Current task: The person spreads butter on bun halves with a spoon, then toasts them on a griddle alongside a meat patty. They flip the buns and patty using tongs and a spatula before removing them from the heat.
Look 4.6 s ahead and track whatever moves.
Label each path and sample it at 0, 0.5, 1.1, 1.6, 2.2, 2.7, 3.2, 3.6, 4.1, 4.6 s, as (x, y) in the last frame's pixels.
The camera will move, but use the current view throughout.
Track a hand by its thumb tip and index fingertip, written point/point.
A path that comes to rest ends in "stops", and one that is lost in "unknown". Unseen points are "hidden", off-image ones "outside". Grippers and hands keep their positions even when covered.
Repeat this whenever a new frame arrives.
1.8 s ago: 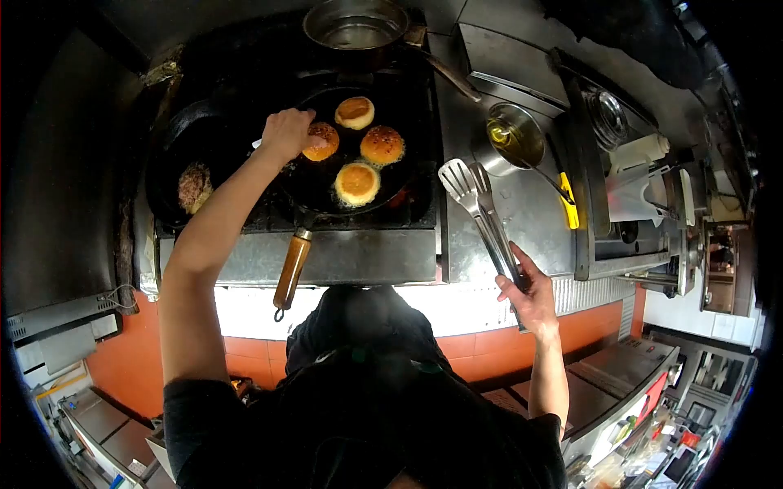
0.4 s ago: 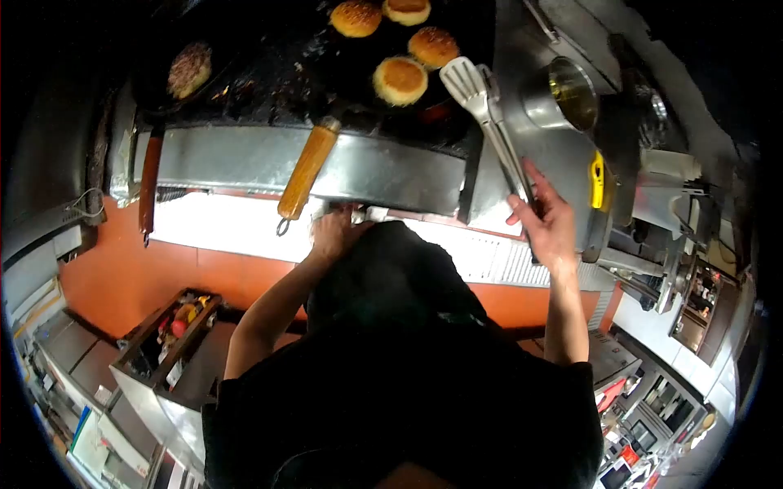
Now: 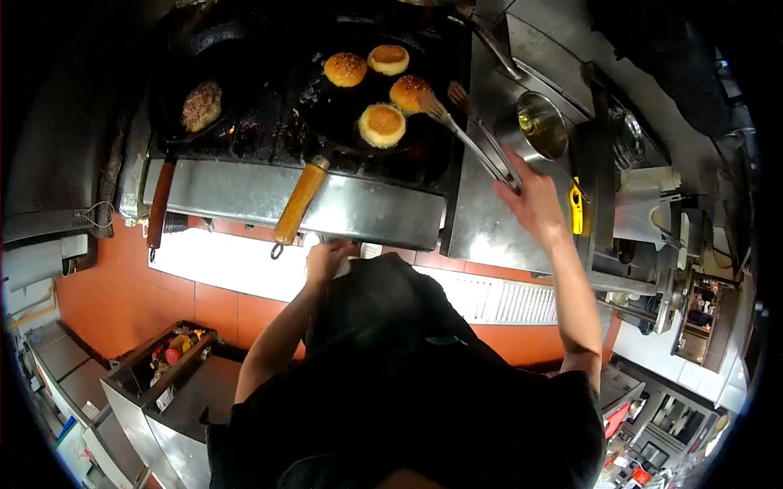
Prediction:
metal slotted tongs: (475, 141) (453, 131) (416, 104) (414, 60) (365, 71) (438, 78) (445, 76) (447, 92) (445, 97) (471, 120)
white paper towel: hidden (265, 282) (247, 261) (261, 264) (264, 279) (259, 286) (264, 286) (253, 285) (263, 290) (265, 293)
sesame top bun half: (410, 94) (383, 86) (381, 85) (395, 124) stops
plain bottom bun half: (388, 59) (388, 59) (388, 59) (379, 53) (391, 70) (391, 70) (401, 65) (397, 73) (394, 73) (407, 71)
left hand: (347, 247)/(340, 250) (261, 255)/(268, 262) (243, 224)/(254, 230) (255, 227)/(265, 230) (256, 242)/(266, 243) (249, 255)/(259, 257) (256, 254)/(267, 258) (243, 252)/(255, 256) (252, 262)/(261, 265) (256, 262)/(266, 266)
right hand: (500, 184)/(506, 145) (476, 178)/(484, 144) (439, 154)/(446, 113) (443, 93)/(447, 64) (395, 98)/(404, 74) (470, 108)/(469, 70) (467, 99)/(478, 100) (486, 124)/(491, 88) (478, 135)/(478, 102) (505, 128)/(484, 134)

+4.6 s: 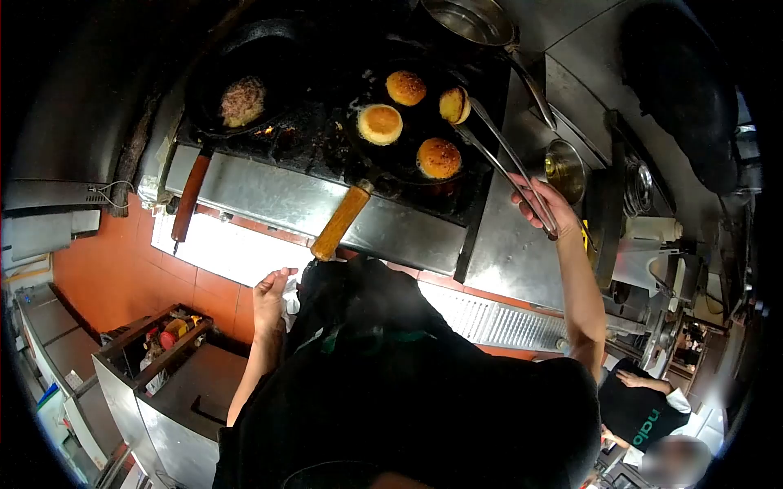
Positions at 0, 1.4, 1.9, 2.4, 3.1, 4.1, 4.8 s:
metal slotted tongs: (504, 161) (475, 125) (488, 153) (487, 171) (453, 161) (492, 212) (490, 239)
white paper towel: (290, 300) (284, 297) (283, 292) (287, 292) (297, 285) (269, 242) (327, 119)
sesame top bun half: (405, 88) (417, 72) (442, 81) (457, 100) (456, 107) stops
sesame top bun half: (438, 158) (438, 158) (438, 158) (438, 158) (438, 158) (438, 158) (406, 147)
left hand: (285, 269)/(294, 274) (276, 270)/(284, 275) (276, 266)/(281, 271) (282, 263)/(285, 269) (293, 260)/(297, 265) (268, 215)/(268, 218) (383, 134)/(408, 126)
right hand: (535, 175)/(513, 176) (505, 136)/(483, 139) (518, 163)/(485, 162) (511, 181)/(478, 176) (480, 203)/(475, 182) (508, 255)/(523, 214) (492, 291)/(512, 258)

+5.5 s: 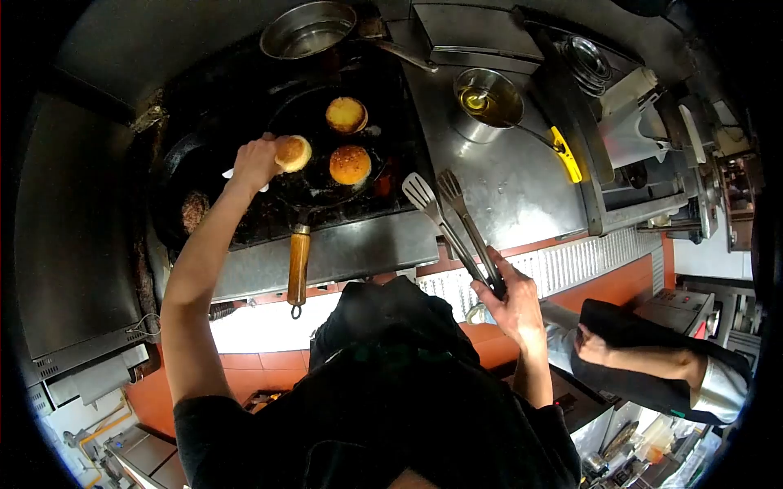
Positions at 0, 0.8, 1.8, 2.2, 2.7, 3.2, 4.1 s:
metal slotted tongs: (458, 235) (449, 244) (423, 219) (427, 228) (402, 168) (326, 199) outside
white paper towel: (231, 175) (281, 162) (277, 160) (274, 169) (283, 263) (294, 375) (327, 394)
plain bottom bun half: (291, 153) (300, 137) (304, 144) stops
left hand: (282, 166)/(284, 141) (304, 132)/(282, 130) (326, 163)/(349, 146) (338, 166)/(331, 148) (276, 211)/(282, 232) (283, 371)/(279, 365) (325, 396)/(339, 381)
right hand: (477, 286)/(493, 250) (468, 291)/(486, 258) (449, 275)/(461, 231) (451, 278)/(466, 239) (431, 220)/(438, 178) (363, 231)/(352, 201) (449, 487)/outside

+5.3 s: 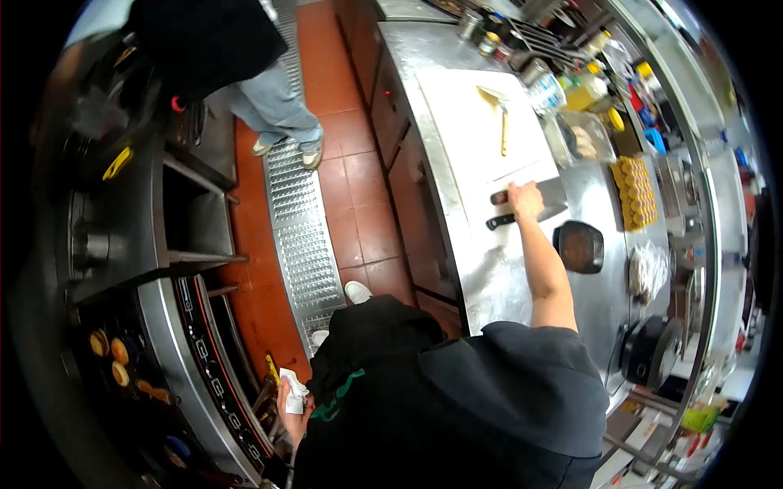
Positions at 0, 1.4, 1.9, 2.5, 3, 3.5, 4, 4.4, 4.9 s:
metal spatula with wooden handle: (542, 197) outside outside outside outside outside outside (146, 481) (148, 465)
white paper towel: (294, 391) (325, 476) (370, 451) (362, 444) (360, 444) (363, 443) (369, 438) (375, 433) (386, 429)
left hand: (279, 379)/(289, 376) (319, 476)/(320, 472) (363, 456)/(365, 450) (354, 449)/(356, 442) (353, 448)/(354, 442) (357, 446)/(358, 440) (364, 443)/(364, 436) (371, 438)/(371, 431) (382, 433)/(383, 427)
right hand: (511, 183)/(528, 188) (157, 460)/(156, 465) (160, 449)/(165, 453) (167, 454)/(169, 454) (167, 453)/(169, 451) (168, 453)/(169, 449) (157, 457)/(156, 456) (121, 438)/(119, 437) (120, 426)/(120, 426)

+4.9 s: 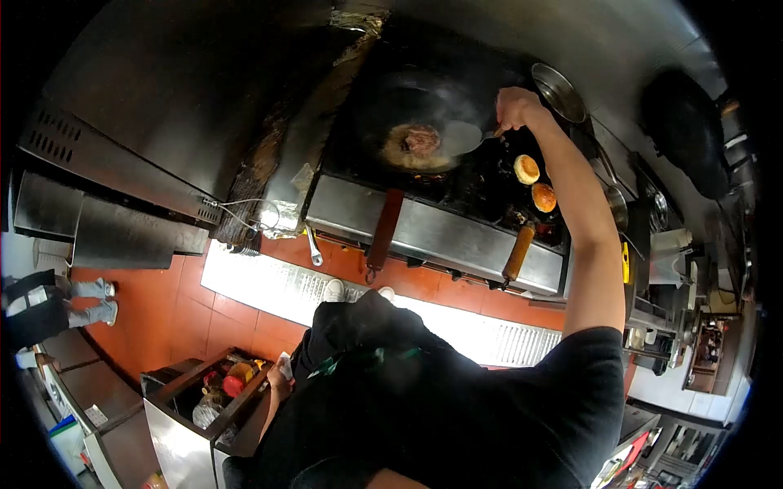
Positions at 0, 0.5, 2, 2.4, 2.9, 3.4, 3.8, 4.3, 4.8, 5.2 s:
metal spatula with wooden handle: (469, 137) (433, 135) (426, 132) (461, 115) (457, 106) (439, 106) (432, 141) (429, 143) (471, 128) (436, 135)
white paper towel: (285, 366) (302, 361) (288, 366) (285, 355) (280, 354) (281, 348) (278, 349) (282, 342) (282, 347) (282, 352)
meat patty: (421, 139) (421, 139) (395, 123) (428, 113) (436, 120) (415, 143) (415, 143) (415, 143) (415, 143) (409, 141)
left hand: (282, 359)/(287, 361) (295, 355)/(298, 357) (284, 358)/(288, 361) (282, 348)/(284, 349) (278, 347)/(282, 348) (277, 341)/(283, 343) stops
right hand: (509, 130)/(505, 124) (479, 113)/(481, 119) (476, 134)/(472, 136) (506, 115)/(502, 117) (489, 114)/(491, 106) (483, 104)/(486, 102) (486, 143)/(479, 145) (481, 150)/(476, 152) (517, 119)/(514, 120) (484, 123)/(480, 126)

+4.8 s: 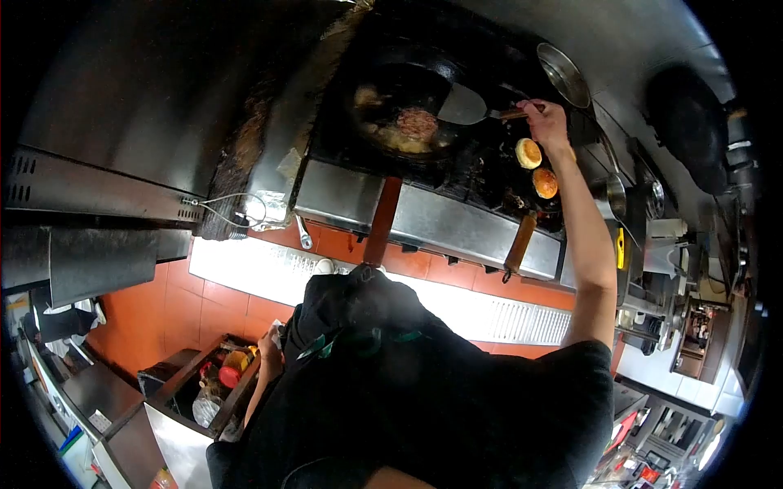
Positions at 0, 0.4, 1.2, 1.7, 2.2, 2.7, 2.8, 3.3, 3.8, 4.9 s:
metal spatula with wooden handle: (473, 109) (436, 116) (433, 89) (430, 129) (416, 114) (405, 133) (403, 134) (407, 134) (407, 132) (446, 96)
white paper towel: (276, 337) (277, 341) (276, 332) (277, 336) (286, 325) (290, 327) (293, 323) (291, 319) (290, 337) (291, 327)
right hand: (524, 102)/(520, 103) (489, 104)/(484, 107) (463, 131)/(461, 115) (494, 137)/(489, 138) (484, 126)/(475, 126) (450, 146)/(452, 138) (449, 150)/(449, 143) (450, 157)/(449, 149) (451, 160)/(447, 152) (497, 141)/(494, 125)

